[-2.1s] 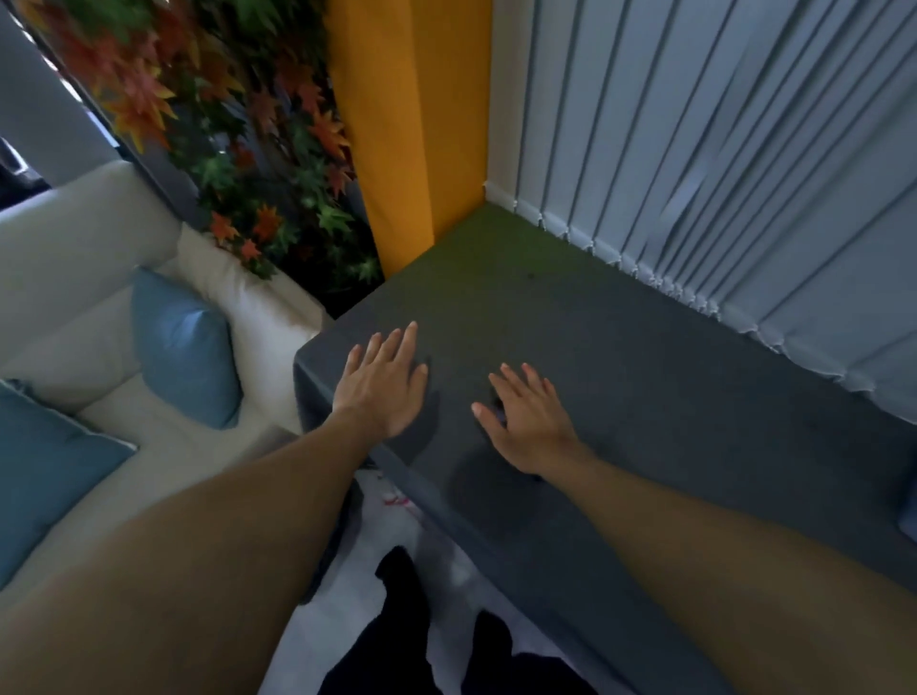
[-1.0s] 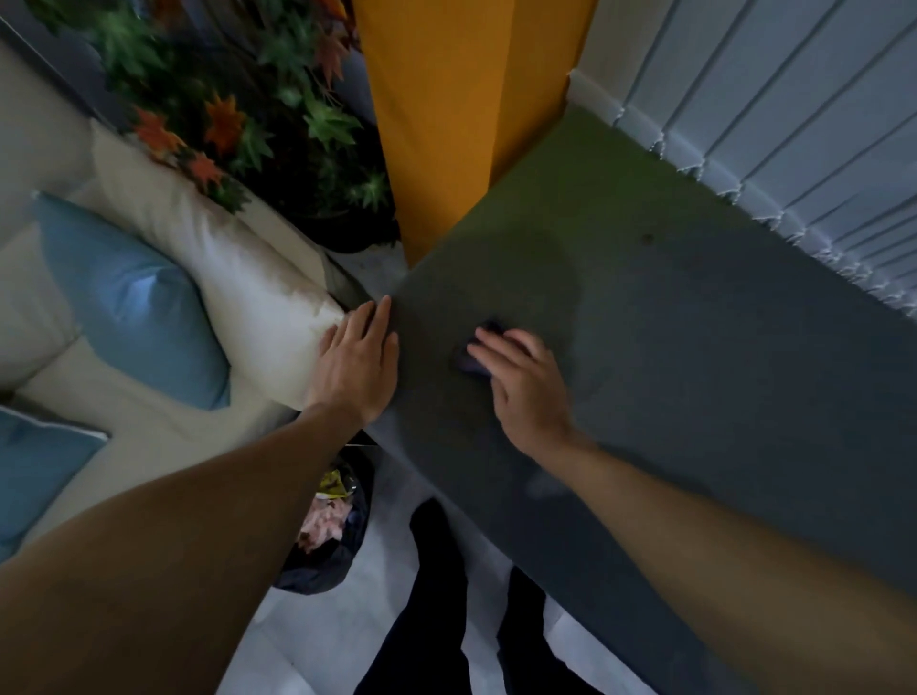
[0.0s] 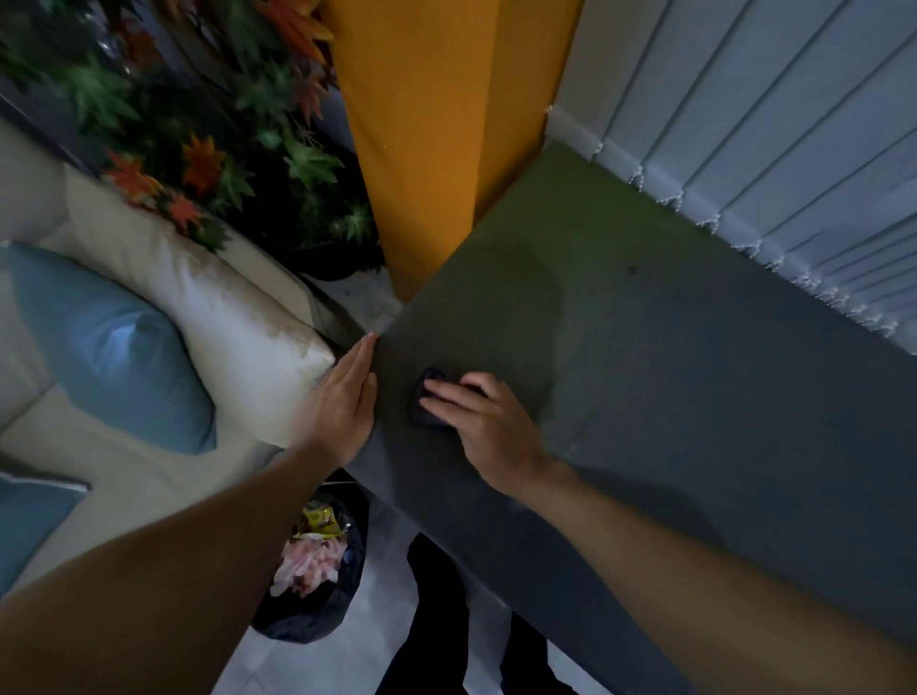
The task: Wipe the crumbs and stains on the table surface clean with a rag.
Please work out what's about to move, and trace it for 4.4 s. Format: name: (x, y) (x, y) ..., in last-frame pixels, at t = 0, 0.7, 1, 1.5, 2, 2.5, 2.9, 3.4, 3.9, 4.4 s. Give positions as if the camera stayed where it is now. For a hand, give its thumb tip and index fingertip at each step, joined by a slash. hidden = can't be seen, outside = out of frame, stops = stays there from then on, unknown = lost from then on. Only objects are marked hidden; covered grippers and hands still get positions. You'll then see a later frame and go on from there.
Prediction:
small dark rag: (433, 400) (425, 431) (420, 390) (474, 333) (529, 348) (558, 263) (562, 214) (556, 218) (613, 278) (672, 298)
left hand: (376, 372)/(371, 332) (378, 379)/(374, 333) (369, 378)/(366, 333) (399, 345)/(395, 303) (486, 289)/(484, 252) (492, 286)/(488, 248) (493, 286)/(490, 249) (490, 288)/(489, 249) (499, 284)/(486, 254) (603, 294)/(591, 251)
right hand: (455, 409)/(427, 394) (432, 463)/(406, 439) (442, 408)/(420, 383) (494, 356)/(472, 331) (538, 379)/(518, 348) (563, 287)/(548, 259) (583, 232)/(566, 204) (563, 244)/(545, 217) (629, 308)/(604, 280) (694, 329)/(670, 298)

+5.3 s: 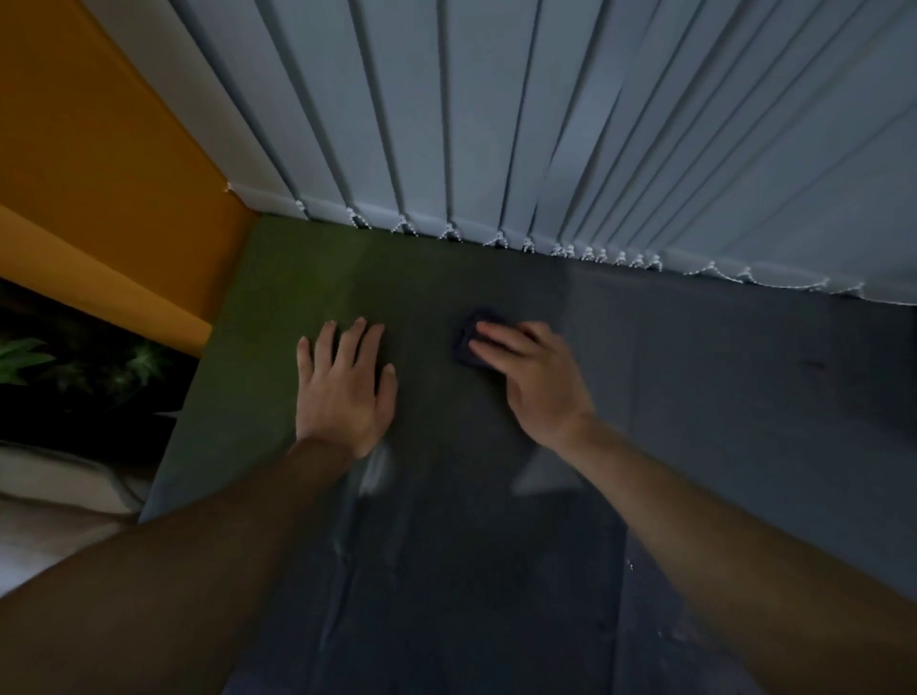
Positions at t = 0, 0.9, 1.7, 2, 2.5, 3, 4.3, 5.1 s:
small dark rag: (480, 340) (592, 304) (582, 335) (584, 351) (577, 401) (576, 446) (773, 529) (753, 404)
left hand: (385, 366)/(373, 330) (470, 348)/(451, 300) (467, 347)/(452, 300) (492, 365)/(480, 313) (502, 406)/(497, 352) (503, 428)/(503, 375) (681, 451)/(687, 393) (678, 447)/(685, 387)
right hand: (518, 366)/(479, 340) (613, 343)/(588, 301) (616, 363)/(579, 334) (606, 386)/(575, 353) (608, 438)/(576, 404) (603, 488)/(576, 449) (772, 591)/(772, 530) (772, 450)/(748, 407)

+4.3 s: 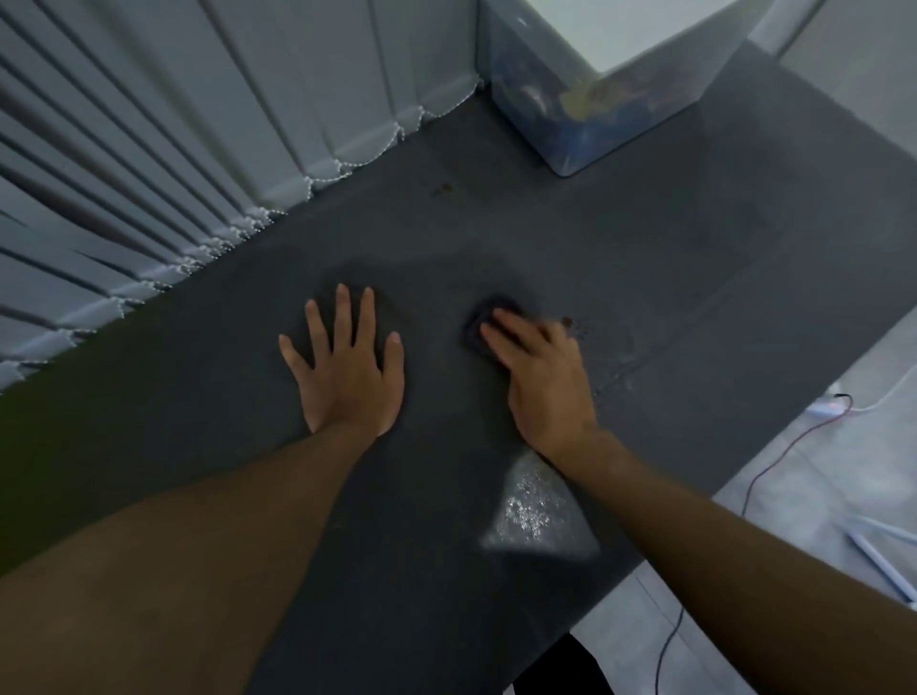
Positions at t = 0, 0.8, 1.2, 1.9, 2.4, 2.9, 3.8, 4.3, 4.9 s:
small dark rag: (493, 327) (418, 254) (399, 205) (367, 198) (420, 162) (455, 191) (514, 359) (543, 444) (637, 401)
left hand: (390, 334)/(361, 290) (387, 333)/(356, 287) (388, 333)/(355, 288) (388, 337)/(356, 292) (387, 336)/(355, 293) (385, 335)/(355, 289) (420, 349)/(406, 303) (478, 363)/(464, 310) (516, 327)/(501, 274)
right hand: (527, 367)/(492, 328) (456, 274)/(418, 259) (428, 230)/(390, 208) (409, 211)/(366, 201) (453, 182)/(416, 167) (491, 204)/(454, 195) (553, 384)/(512, 361) (583, 475)/(542, 446) (656, 440)/(631, 399)

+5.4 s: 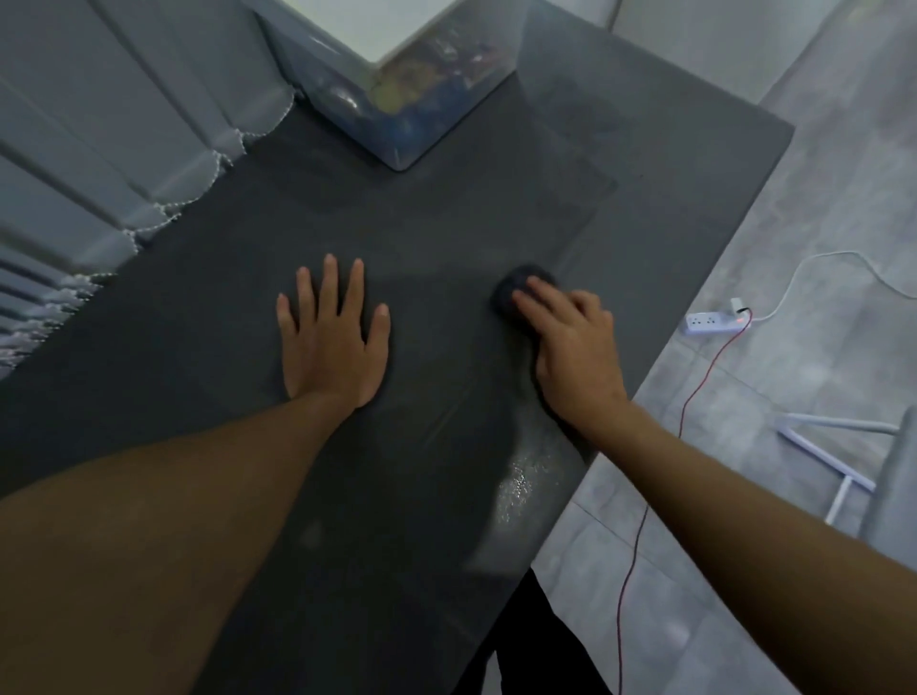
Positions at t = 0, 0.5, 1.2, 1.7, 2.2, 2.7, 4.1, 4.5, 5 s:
small dark rag: (523, 295) (474, 231) (415, 181) (394, 214) (425, 284) (453, 372) (543, 375) (552, 306) (551, 196)
left hand: (381, 307)/(351, 262) (374, 306)/(348, 261) (375, 305)/(346, 260) (372, 305)/(345, 259) (359, 301)/(346, 260) (381, 352)/(360, 307) (479, 311)/(457, 261) (488, 267)/(461, 222) (487, 266)/(460, 220)
right hand: (550, 334)/(520, 295) (505, 253)/(471, 229) (436, 208)/(401, 184) (426, 233)/(389, 221) (467, 302)/(426, 286) (493, 396)/(452, 376) (584, 396)/(543, 373) (586, 325)/(547, 304) (583, 214)/(550, 191)

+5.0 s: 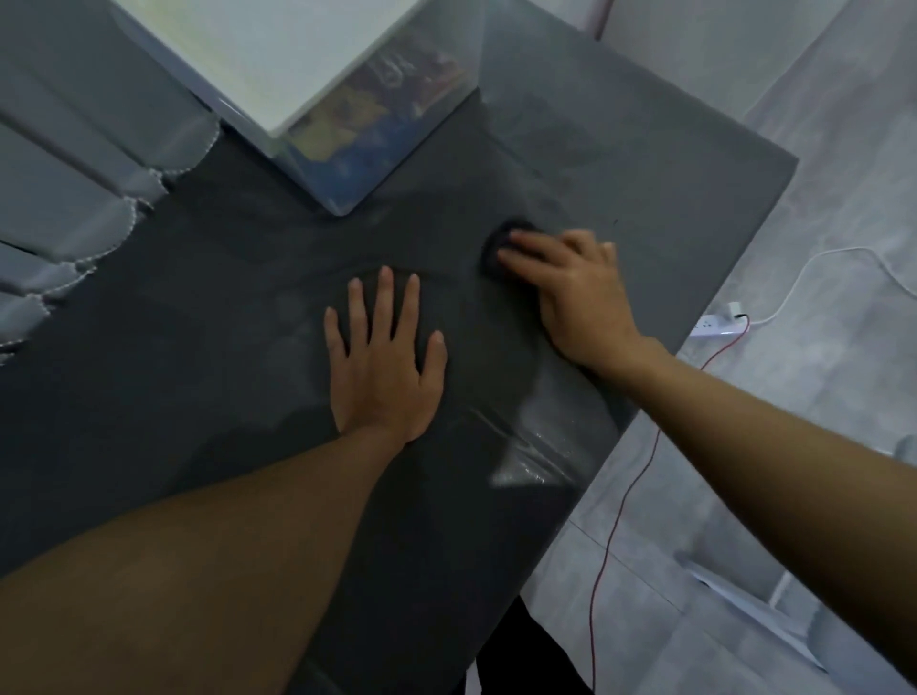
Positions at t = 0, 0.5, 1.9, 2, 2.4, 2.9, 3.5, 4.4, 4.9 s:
small dark rag: (509, 251) (472, 170) (519, 234) (550, 227) (584, 282) (614, 315) (594, 285) (600, 79) (525, 87)
left hand: (433, 334)/(405, 279) (430, 333)/(402, 278) (431, 332)/(403, 278) (432, 332)/(404, 277) (429, 330)/(403, 278) (440, 329)/(418, 278) (520, 231)/(485, 182) stops
right hand: (545, 272)/(507, 245) (504, 188)/(466, 165) (551, 257)/(519, 234) (571, 263)/(544, 223) (606, 316)/(578, 275) (625, 360)/(606, 307) (634, 319)/(594, 285) (606, 118)/(579, 77) (547, 120)/(514, 100)

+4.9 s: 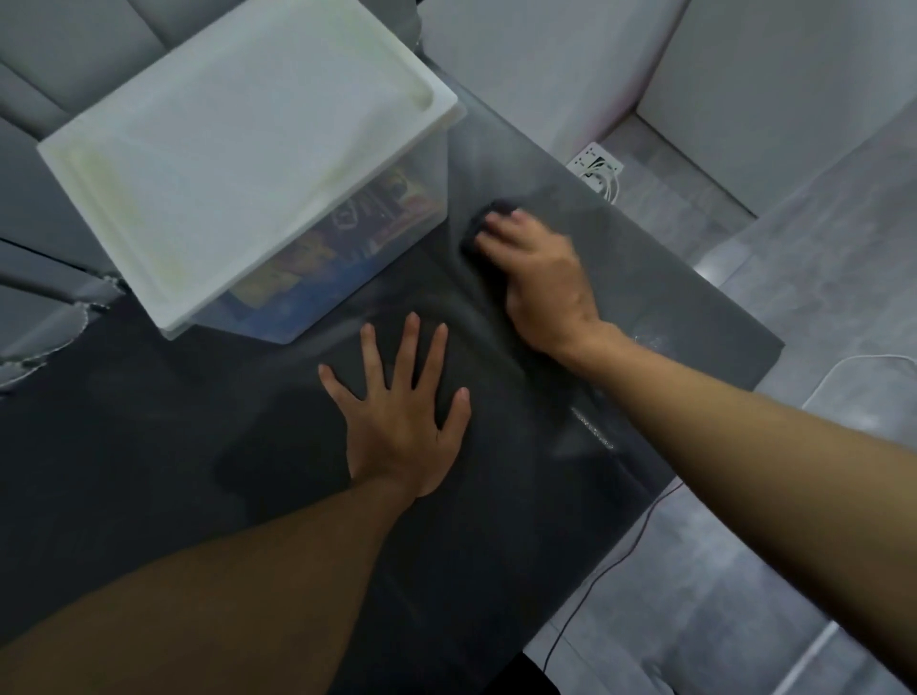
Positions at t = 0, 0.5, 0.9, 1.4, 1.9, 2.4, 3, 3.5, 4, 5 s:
small dark rag: (491, 232) (467, 204) (468, 173) (588, 246) (632, 347) (653, 313) (509, 238) (488, 136) (569, 176) (565, 371)
left hand: (462, 388)/(432, 326) (461, 389)/(432, 328) (459, 389)/(434, 329) (457, 382)/(431, 323) (472, 390)/(459, 333) (459, 375)/(412, 311) (459, 373)/(413, 308) (456, 375)/(413, 311) (454, 372)/(408, 309) (444, 430)/(429, 352)
right hand: (511, 269)/(480, 241) (496, 234)/(462, 221) (503, 215)/(460, 196) (615, 290)/(582, 247) (645, 406)/(619, 344) (651, 363)/(638, 303) (546, 267)/(508, 242) (512, 171)/(482, 123) (580, 218)/(558, 180) (544, 416)/(550, 348)

